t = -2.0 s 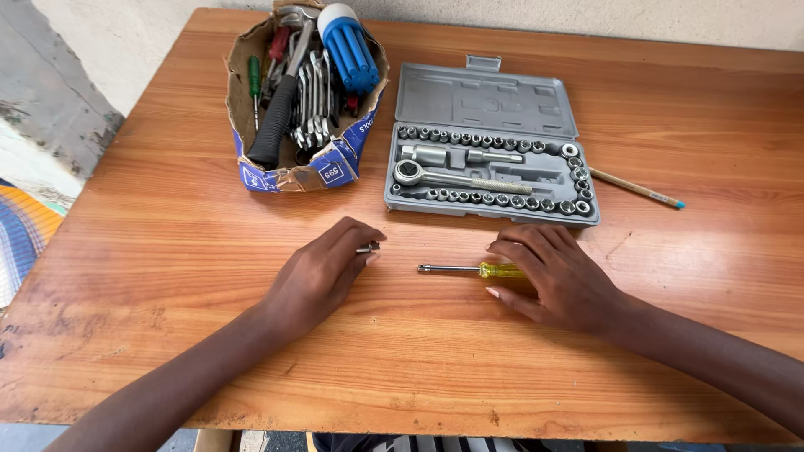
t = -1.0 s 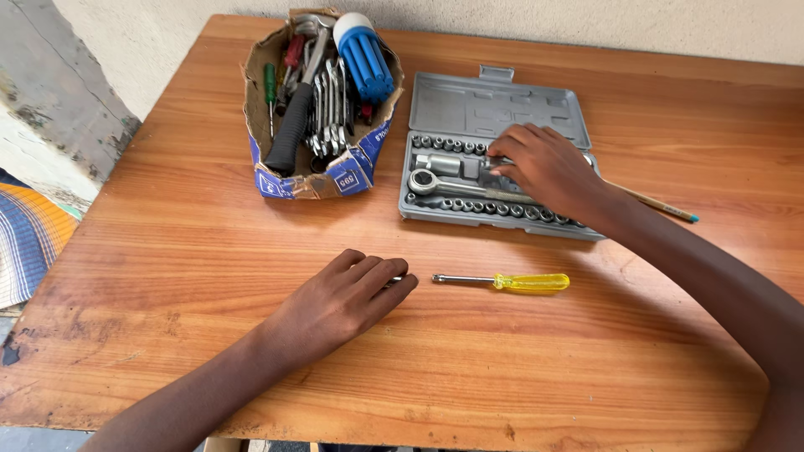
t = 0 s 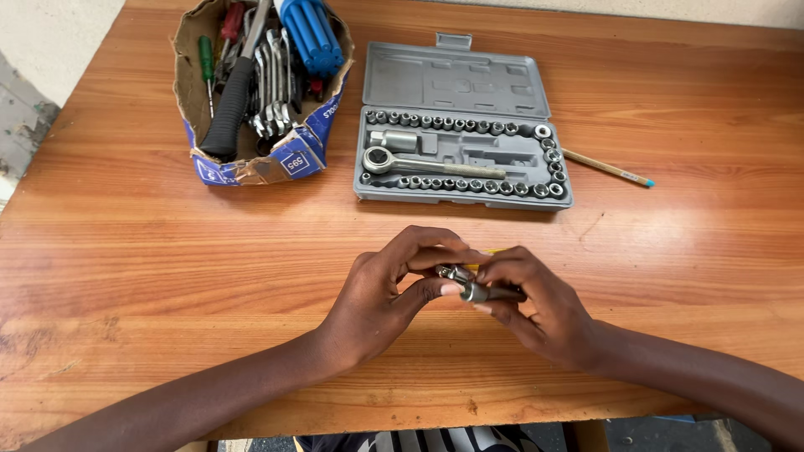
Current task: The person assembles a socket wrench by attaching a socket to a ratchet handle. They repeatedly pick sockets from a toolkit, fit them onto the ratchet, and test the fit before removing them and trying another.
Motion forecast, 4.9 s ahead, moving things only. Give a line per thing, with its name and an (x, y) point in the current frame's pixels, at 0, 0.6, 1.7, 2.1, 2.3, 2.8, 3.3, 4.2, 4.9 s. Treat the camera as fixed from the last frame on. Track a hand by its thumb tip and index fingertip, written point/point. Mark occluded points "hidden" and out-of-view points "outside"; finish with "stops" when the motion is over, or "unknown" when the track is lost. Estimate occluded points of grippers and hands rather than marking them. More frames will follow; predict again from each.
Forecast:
small chrome socket: (454, 272) (458, 307) (451, 308) (446, 309) (446, 305) hidden hidden (366, 180) (364, 171)
chrome extension bar: (491, 293) (495, 298) (488, 301) (482, 303) (485, 301) (483, 297) (493, 263) (479, 152) hidden
left hand: (449, 285)/(457, 245) (460, 318)/(471, 294) (460, 331)/(453, 299) (462, 334)/(455, 302) (458, 331)/(458, 301) (432, 314)/(465, 286) (374, 230)/(414, 216) (376, 194)/(363, 170) (363, 169)/(361, 160)
right hand: (486, 305)/(485, 277) (490, 306)/(491, 282) (488, 312)/(483, 290) (483, 316)/(478, 293) (487, 312)/(476, 290) (486, 305)/(472, 286) (491, 272)/(484, 255) (484, 148)/(481, 135) (396, 158)/(363, 153)

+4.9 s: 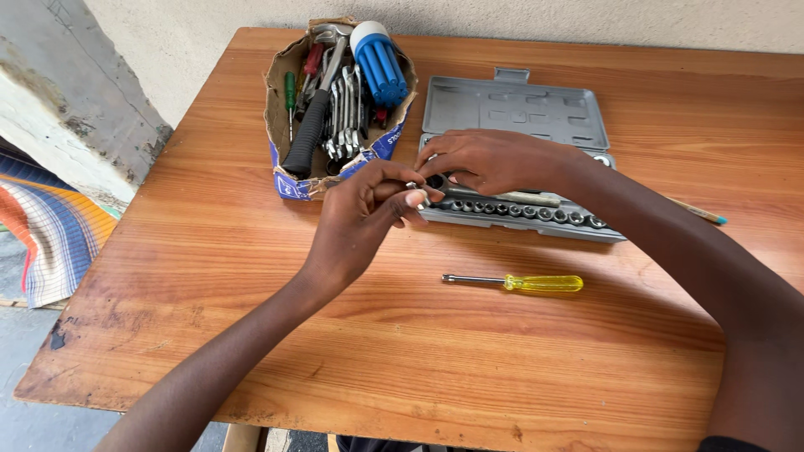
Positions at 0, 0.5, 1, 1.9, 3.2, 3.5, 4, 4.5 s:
small chrome socket: (417, 193) (413, 187) (410, 189) (440, 234) (448, 228) (445, 228) hidden hidden
chrome ratchet handle: (492, 192) (489, 182) (534, 131) (496, 217) (513, 221) (515, 227) (509, 243) (505, 248)
left hand: (416, 192)/(415, 183) (412, 184)/(414, 171) (395, 177)/(400, 183) (433, 234)/(427, 225) (441, 239)/(442, 228) (444, 240)/(441, 229) (432, 248)/(437, 230) (437, 256)/(438, 233)
right hand: (446, 183)/(415, 177) (462, 176)/(447, 152) (520, 151)/(517, 122) (482, 242)/(485, 222) (484, 226)/(482, 183) (477, 229)/(475, 184) (469, 253)/(460, 218) (461, 258)/(456, 225)

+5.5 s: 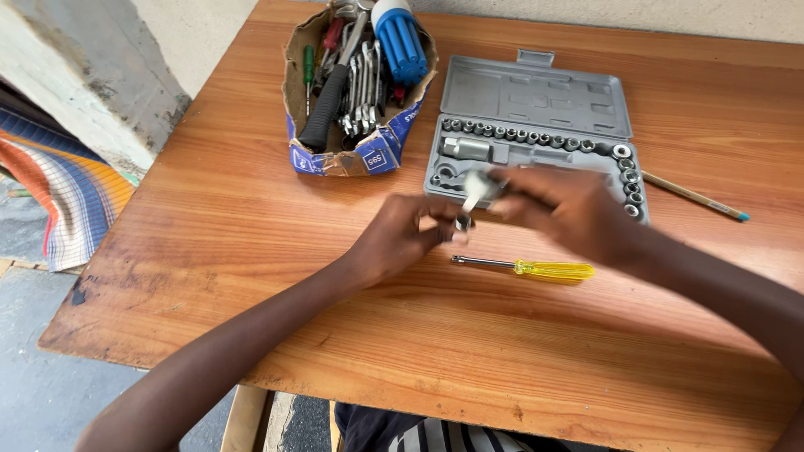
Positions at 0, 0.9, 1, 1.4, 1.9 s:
small chrome socket: (464, 223) (450, 156) (449, 154) hidden hidden
chrome ratchet handle: (540, 201) (661, 295) (661, 297) (654, 283) (521, 146)
left hand: (462, 238)/(469, 222) (454, 167)/(455, 153) (452, 169)/(453, 155) (444, 165)/(449, 154) (319, 170)/(349, 152)
right hand: (510, 199)/(498, 169) (622, 283)/(585, 254) (620, 291)/(583, 259) (606, 274)/(584, 241) (472, 160)/(475, 131)

